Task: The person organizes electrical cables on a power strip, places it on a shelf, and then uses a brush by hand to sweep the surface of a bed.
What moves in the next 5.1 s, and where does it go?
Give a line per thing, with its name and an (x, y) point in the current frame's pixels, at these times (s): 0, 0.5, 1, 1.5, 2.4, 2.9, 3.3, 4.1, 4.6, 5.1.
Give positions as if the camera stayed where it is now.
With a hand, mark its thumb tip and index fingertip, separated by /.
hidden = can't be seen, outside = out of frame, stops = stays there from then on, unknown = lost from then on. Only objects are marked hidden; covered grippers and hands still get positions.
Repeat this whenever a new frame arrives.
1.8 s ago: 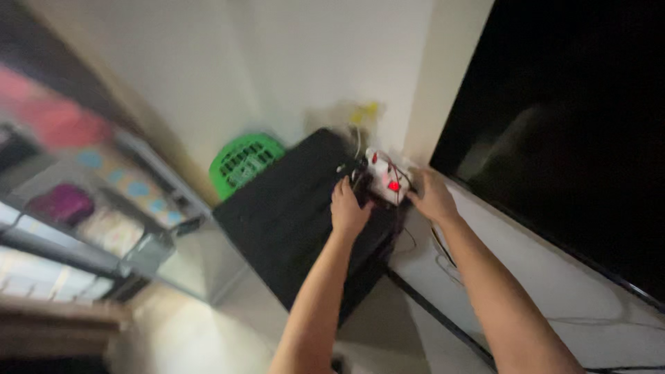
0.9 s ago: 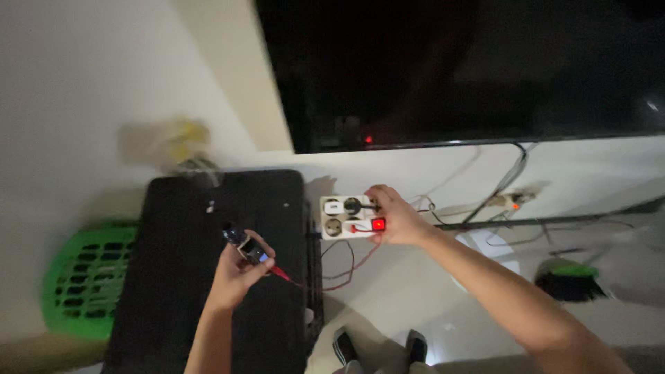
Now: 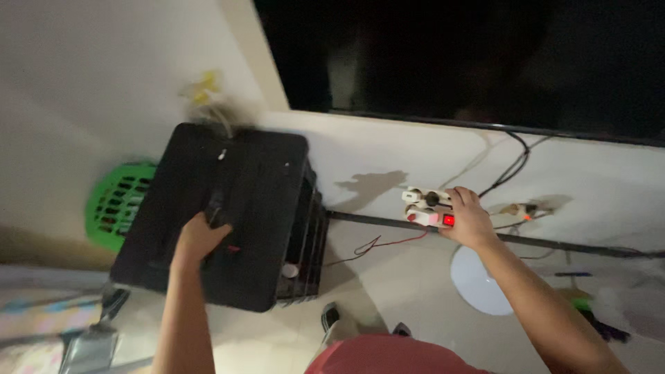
white power strip with red switch: (429, 208) (407, 204) (403, 212) (366, 230) (333, 278) (356, 228) (361, 226) (360, 230) (358, 203) (358, 200)
small dark electronic device: (215, 211) (225, 222) (231, 230) stops
white charger with red cable: (421, 218) (402, 213) (396, 228) (368, 262) (340, 304) (370, 247) (374, 241) (367, 240) (385, 235) (362, 217)
black power cord with plug: (432, 198) (409, 193) (408, 203) (372, 236) (342, 280) (364, 228) (368, 225) (362, 228) (362, 204) (356, 200)
left hand: (226, 229)/(202, 219) (241, 239)/(216, 229) (258, 231)/(226, 208) (345, 210)/(354, 224) (329, 267)/(332, 285) (342, 229)/(351, 237) (347, 220)/(355, 233) (341, 220)/(353, 235) (343, 195)/(345, 211) (341, 188)/(344, 197)
right hand: (442, 229)/(447, 190) (421, 226)/(426, 185) (411, 233)/(429, 196) (391, 249)/(392, 223) (439, 284)/(442, 273) (386, 242)/(382, 243) (365, 251)/(378, 235) (358, 251)/(370, 233) (377, 242)/(382, 230) (353, 231)/(353, 206)

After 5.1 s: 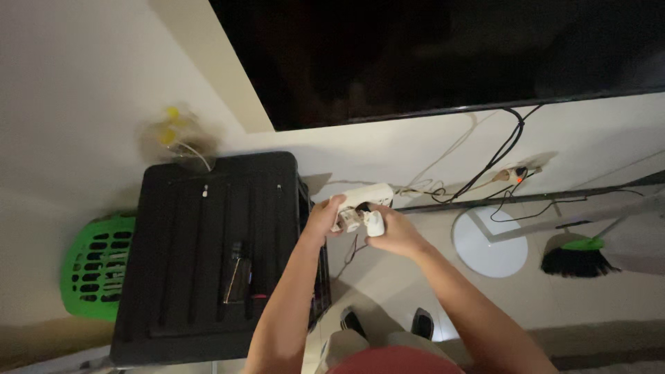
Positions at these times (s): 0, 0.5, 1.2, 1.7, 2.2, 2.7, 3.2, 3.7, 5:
white power strip with red switch: (361, 204) (376, 233) (372, 232) (367, 219) (368, 226) (377, 243) (373, 234) (397, 260) (341, 200)
white charger with red cable: (374, 223) (396, 236) (425, 242) (457, 210) (435, 235) (457, 212) (451, 241) (448, 201) (244, 226)
black power cord with plug: (364, 208) (380, 227) (405, 230) (432, 203) (422, 225) (419, 249) (416, 228) (401, 202) (329, 146)
left hand: (341, 196)/(345, 203) (360, 220)/(372, 230) (377, 239)/(374, 214) (377, 217)/(372, 221) (365, 210)/(369, 216) (374, 234)/(376, 240) (365, 224)/(373, 227) (396, 254)/(396, 250) (338, 183)/(342, 192)
right hand: (369, 241)/(362, 214) (385, 252)/(383, 218) (418, 262)/(414, 229) (449, 214)/(442, 198) (433, 230)/(419, 218) (452, 217)/(435, 206) (450, 254)/(431, 239) (443, 206)/(428, 189) (258, 226)/(255, 214)

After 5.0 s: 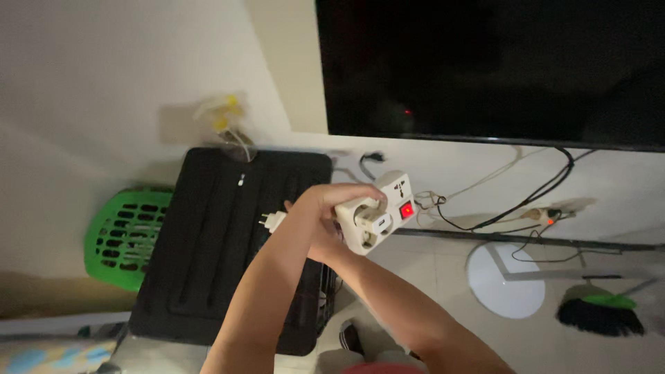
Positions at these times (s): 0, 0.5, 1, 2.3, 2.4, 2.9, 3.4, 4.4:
white power strip with red switch: (376, 213) (422, 246) (422, 241) (410, 263) (406, 274) (424, 274) (410, 259) (429, 317)
black power cord with plug: (372, 159) (424, 209) (465, 220) (474, 293) (495, 271) (500, 272) (462, 282) (433, 253)
left hand: (377, 197)/(376, 205) (416, 224)/(427, 242) (407, 220)/(436, 236) (404, 250)/(412, 256) (402, 270)/(404, 269) (414, 263)/(422, 269) (395, 247)/(421, 249) (428, 311)/(427, 306)
right hand: (289, 225)/(286, 213) (439, 225)/(435, 207) (450, 244)/(433, 239) (509, 247)/(475, 262) (516, 245)/(492, 240) (495, 267)/(494, 284) (455, 275)/(459, 287) (459, 262)/(448, 246)

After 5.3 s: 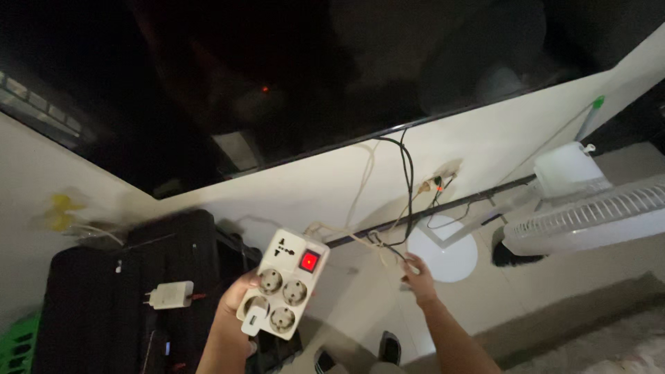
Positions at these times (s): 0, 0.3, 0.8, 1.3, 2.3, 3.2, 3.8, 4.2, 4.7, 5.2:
white power strip with red switch: (285, 283) (279, 278) (314, 349) (334, 362) (392, 285) (386, 265) (417, 272) (396, 284) (404, 250) (401, 266)
black power cord with plug: (406, 270) (434, 295) (411, 262) (358, 287) (388, 266) (403, 242) (417, 239) (408, 250) (410, 232) (417, 265)
left hand: (259, 283)/(291, 264) (262, 278)/(284, 264) (315, 351)/(316, 341) (338, 369)/(353, 333) (375, 240)/(377, 239) (395, 229)/(397, 222) (398, 211)/(400, 206) (389, 220)/(379, 208) (388, 212)/(389, 204) (393, 215)/(394, 207)
right hand: (402, 261)/(404, 253) (418, 258)/(418, 272) (402, 225)/(401, 213) (354, 252)/(349, 251) (391, 277)/(389, 274) (391, 256)/(396, 260) (420, 249)/(422, 241) (411, 253)/(408, 242) (417, 241)/(420, 234) (430, 226)/(426, 236)

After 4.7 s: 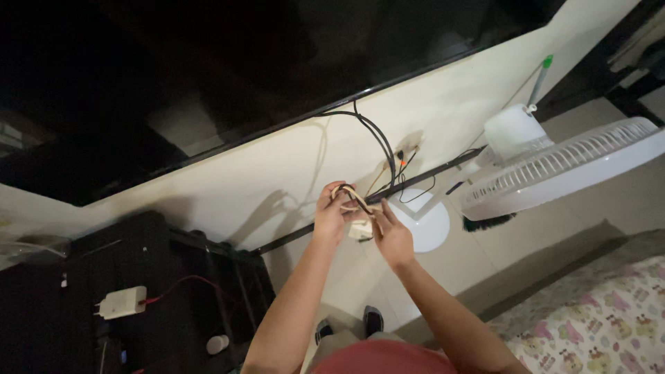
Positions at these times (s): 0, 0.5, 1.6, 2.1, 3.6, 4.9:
white power strip with red switch: (361, 230) (361, 245) (373, 239) (359, 257) (357, 255) (347, 250)
black power cord with plug: (366, 211) (375, 242) (399, 221) (397, 223) (384, 238) (384, 223)
left hand: (342, 193)/(343, 186) (351, 195)/(352, 187) (343, 187)/(350, 181) (351, 195)/(357, 193) (375, 212)/(377, 207) (352, 210)/(353, 206)
right hand: (373, 219)/(375, 212) (382, 204)/(380, 213) (441, 224)/(446, 219) (435, 227)/(440, 219) (390, 217)/(387, 214) (413, 182)/(424, 178)

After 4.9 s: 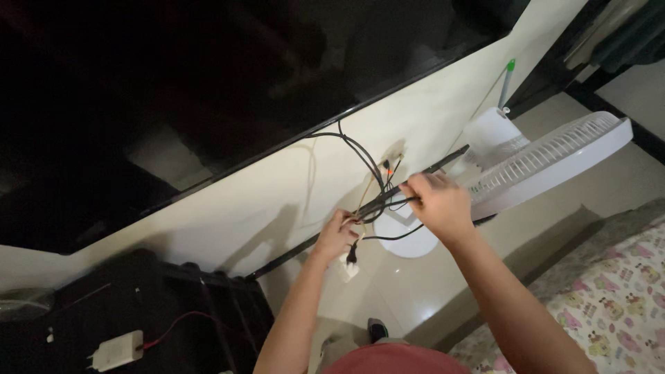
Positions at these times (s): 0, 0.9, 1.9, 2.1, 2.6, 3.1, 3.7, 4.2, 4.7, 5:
white power strip with red switch: (348, 267) (357, 272) (354, 258) (351, 269) (338, 248) (364, 263) (335, 336) outside (350, 326) hidden
black power cord with plug: (382, 237) (393, 235) (380, 231) (391, 223) (374, 274) (370, 227) (380, 231) (346, 284) (347, 304) (343, 331)
left hand: (349, 226)/(349, 222) (360, 232)/(360, 222) (335, 235)/(329, 232) (330, 233)/(324, 230) (330, 223)/(329, 207) (347, 267)/(333, 248) (334, 298)/(331, 301) (317, 330)/(325, 339) (312, 307)/(329, 306) (357, 281)/(366, 286)
right hand: (407, 193)/(418, 189) (405, 190)/(416, 189) (412, 214)/(414, 215) (427, 209)/(426, 209) (355, 256)/(349, 239) (348, 230)/(354, 232) (370, 232)/(366, 220) (330, 276)/(329, 286) (342, 316)/(345, 312) (353, 349)/(355, 351)

